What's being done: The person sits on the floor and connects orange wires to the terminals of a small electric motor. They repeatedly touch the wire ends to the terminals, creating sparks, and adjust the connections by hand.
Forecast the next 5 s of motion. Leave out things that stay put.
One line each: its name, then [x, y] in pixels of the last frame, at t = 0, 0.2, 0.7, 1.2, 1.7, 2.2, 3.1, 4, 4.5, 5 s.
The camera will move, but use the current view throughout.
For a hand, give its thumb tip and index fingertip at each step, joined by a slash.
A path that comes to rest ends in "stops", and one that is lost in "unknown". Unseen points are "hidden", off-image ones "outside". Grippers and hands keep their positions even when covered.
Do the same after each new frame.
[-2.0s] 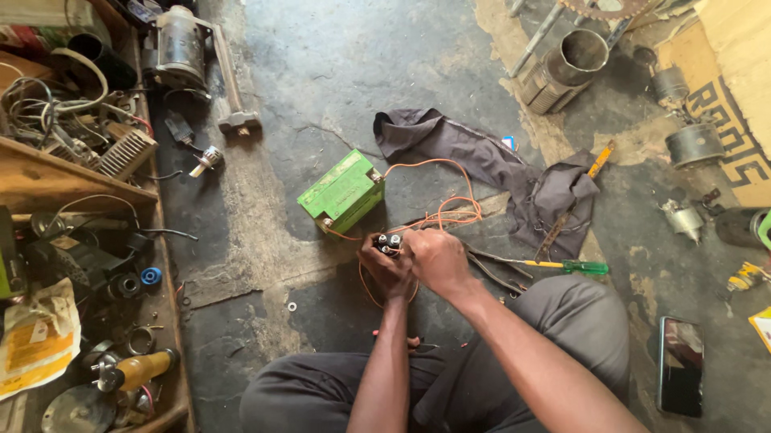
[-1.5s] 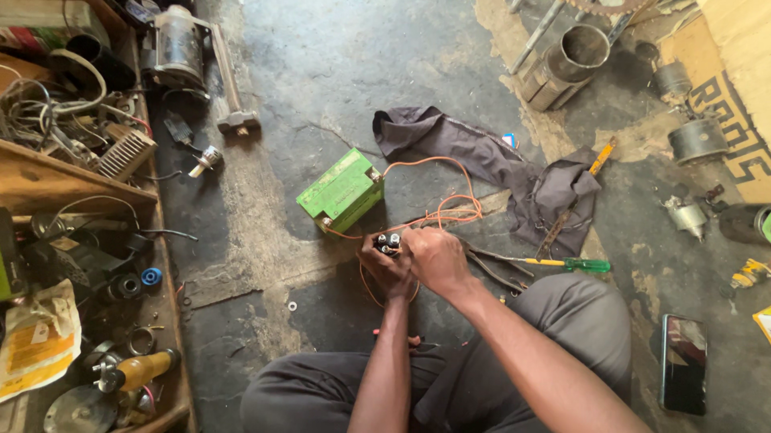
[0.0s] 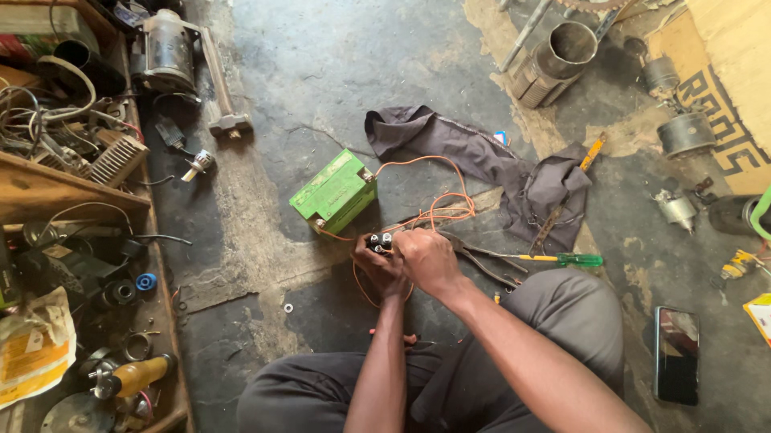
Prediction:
right hand: [403, 248]/[402, 249] [403, 247]/[403, 246] [402, 248]/[403, 246] [399, 248]/[401, 247] [401, 249]/[402, 249] [399, 250]/[400, 249] [404, 239]/[408, 240] [411, 231]/[412, 230] [403, 240]/[408, 233] [403, 245]/[402, 239]

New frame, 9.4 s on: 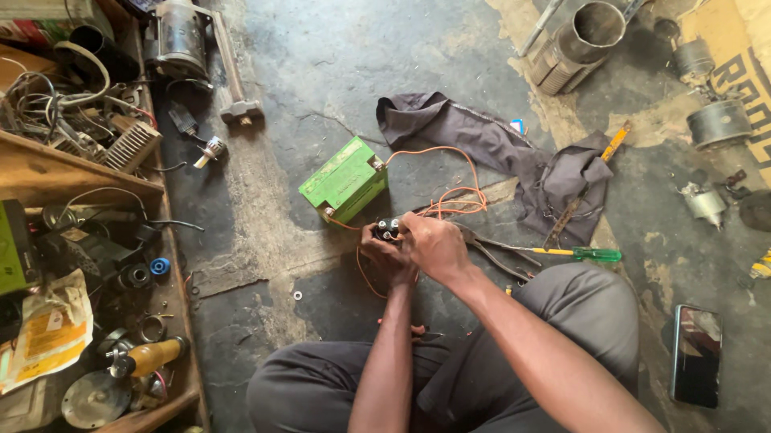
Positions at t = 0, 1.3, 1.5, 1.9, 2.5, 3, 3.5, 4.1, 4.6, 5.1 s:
small cylindrical motor with black terminal cap: [387, 230] [387, 230] [378, 232] [363, 238] [350, 289] [358, 293] [355, 292] [356, 295] [359, 294] [363, 294]
long orange wire: [461, 197] [462, 198] [464, 200] [462, 189] [456, 229] [453, 220] [453, 209] [457, 205] [453, 215] [452, 216]
short orange wire: [346, 226] [346, 227] [343, 226] [329, 236] [336, 249] [335, 251] [336, 251] [343, 250] stops
left hand: [409, 227]/[373, 226] [407, 228]/[373, 225] [409, 225]/[364, 227] [386, 234]/[358, 226] [358, 307]/[352, 267] [375, 317]/[369, 260] [370, 319]/[372, 256] [367, 325]/[376, 259] [372, 322]/[377, 263] [378, 320]/[379, 264]
right hand: [406, 233]/[406, 227] [405, 234]/[406, 229] [413, 216]/[416, 210] [413, 208]/[411, 202] [379, 282]/[377, 265] [398, 276]/[385, 261] [404, 263]/[395, 251] [403, 259]/[394, 249] [396, 267]/[392, 256] [392, 273]/[386, 261]

